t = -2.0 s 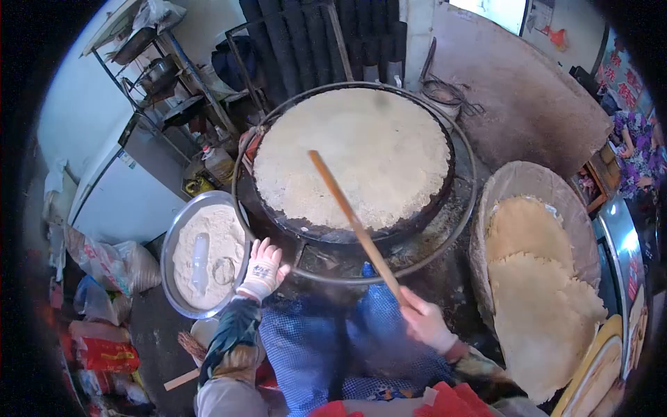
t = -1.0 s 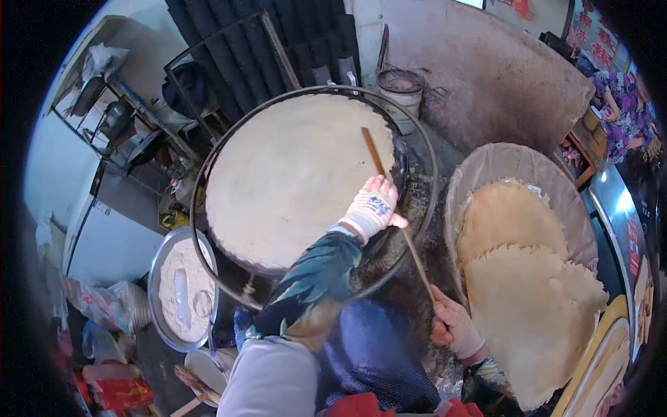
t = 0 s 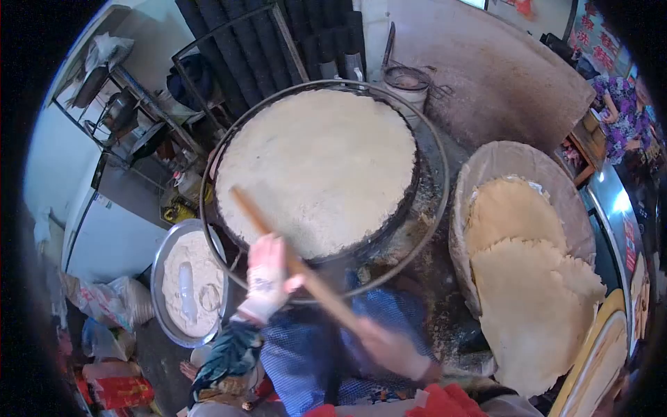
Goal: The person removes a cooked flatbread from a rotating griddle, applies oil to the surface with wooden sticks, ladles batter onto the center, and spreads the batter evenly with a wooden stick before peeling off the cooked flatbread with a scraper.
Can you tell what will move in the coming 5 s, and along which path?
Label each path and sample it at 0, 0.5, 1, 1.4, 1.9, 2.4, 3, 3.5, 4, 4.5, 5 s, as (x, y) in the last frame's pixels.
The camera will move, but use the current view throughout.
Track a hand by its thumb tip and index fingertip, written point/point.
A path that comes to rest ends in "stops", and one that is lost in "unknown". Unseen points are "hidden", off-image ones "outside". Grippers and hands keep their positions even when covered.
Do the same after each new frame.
long flat wooden stick: (299, 266) (379, 178) (274, 224) (355, 241) (361, 192) (298, 262) (246, 337) hidden hidden hidden hidden
golden cooked flatbread: (532, 313) (532, 313) (532, 313) (532, 313) (532, 313) (532, 313) (532, 313) (532, 313) (532, 313) (533, 292) (583, 203)
left hand: (310, 278)/(283, 236) (387, 187)/(363, 160) (273, 229)/(250, 203) (358, 264)/(337, 211) (364, 199)/(340, 174) (247, 287)/(237, 273) (352, 341)/(351, 323) (298, 338)/(285, 325) (326, 343)/(320, 331) (353, 350)/(355, 340) (354, 339)/(355, 330)
right hand: (369, 342)/(367, 320) (438, 242)/(425, 233) (325, 273)/(320, 257) (404, 341)/(404, 321) (422, 251)/(411, 243) (370, 334)/(366, 314) (320, 369)/(311, 352) outside/(267, 407) (524, 401)/(533, 393) (564, 346)/(568, 344) (655, 226)/(659, 217)

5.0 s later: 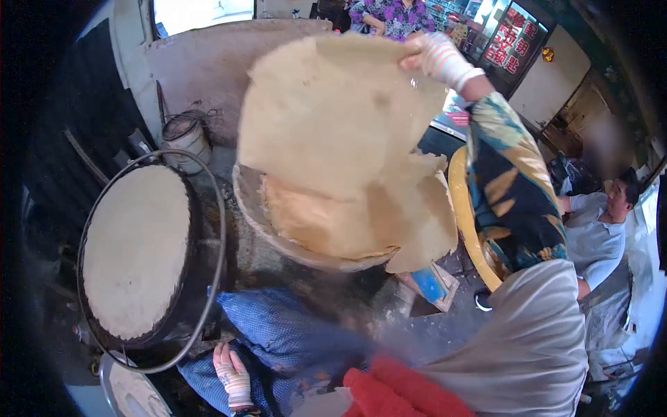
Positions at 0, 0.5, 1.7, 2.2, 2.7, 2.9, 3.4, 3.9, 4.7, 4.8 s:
blue scraper: (427, 284) (427, 284) hidden (175, 315) (166, 312) (171, 312) (160, 318) (157, 315) (145, 325) (144, 326)
round rotating griddle with ring rail: (147, 256) (147, 256) (147, 256) (147, 256) (147, 256) (147, 256) (147, 256) (147, 256) (132, 267) (128, 268)
golden cooked flatbread: (336, 115) (374, 198) (379, 208) stops
left hand: (232, 354)/(227, 347) (253, 353)/(249, 345) (326, 343)/(320, 321) (218, 386)/(202, 373) (115, 371)/(108, 359) (132, 364)/(125, 354) (235, 344)/(229, 339) (189, 389)/(168, 388) (179, 383)/(160, 384) (167, 393)/(153, 396)
right hand: (402, 62)/(405, 53) (452, 201)/(445, 195) (415, 319)/(415, 305) (187, 301)/(176, 301) (168, 299)/(168, 297) (171, 298)/(172, 297) (160, 301)/(163, 301) (158, 300)/(157, 299) (148, 311)/(144, 312) (149, 312)/(142, 313)

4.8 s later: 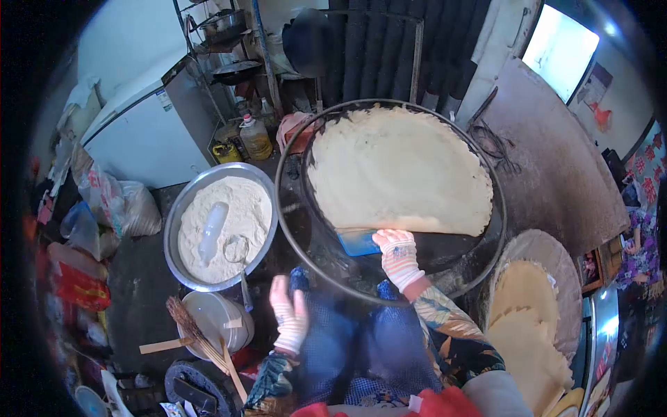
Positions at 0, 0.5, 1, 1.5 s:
blue scraper: (360, 242) (349, 205) (342, 212) (343, 203)
left hand: (299, 293)/(282, 277) (248, 208)/(248, 184) (321, 274)/(318, 270) (346, 336)/(344, 311)
right hand: (382, 245)/(376, 237) (371, 215)/(365, 206) (363, 222)/(358, 210) (359, 213)/(359, 204)

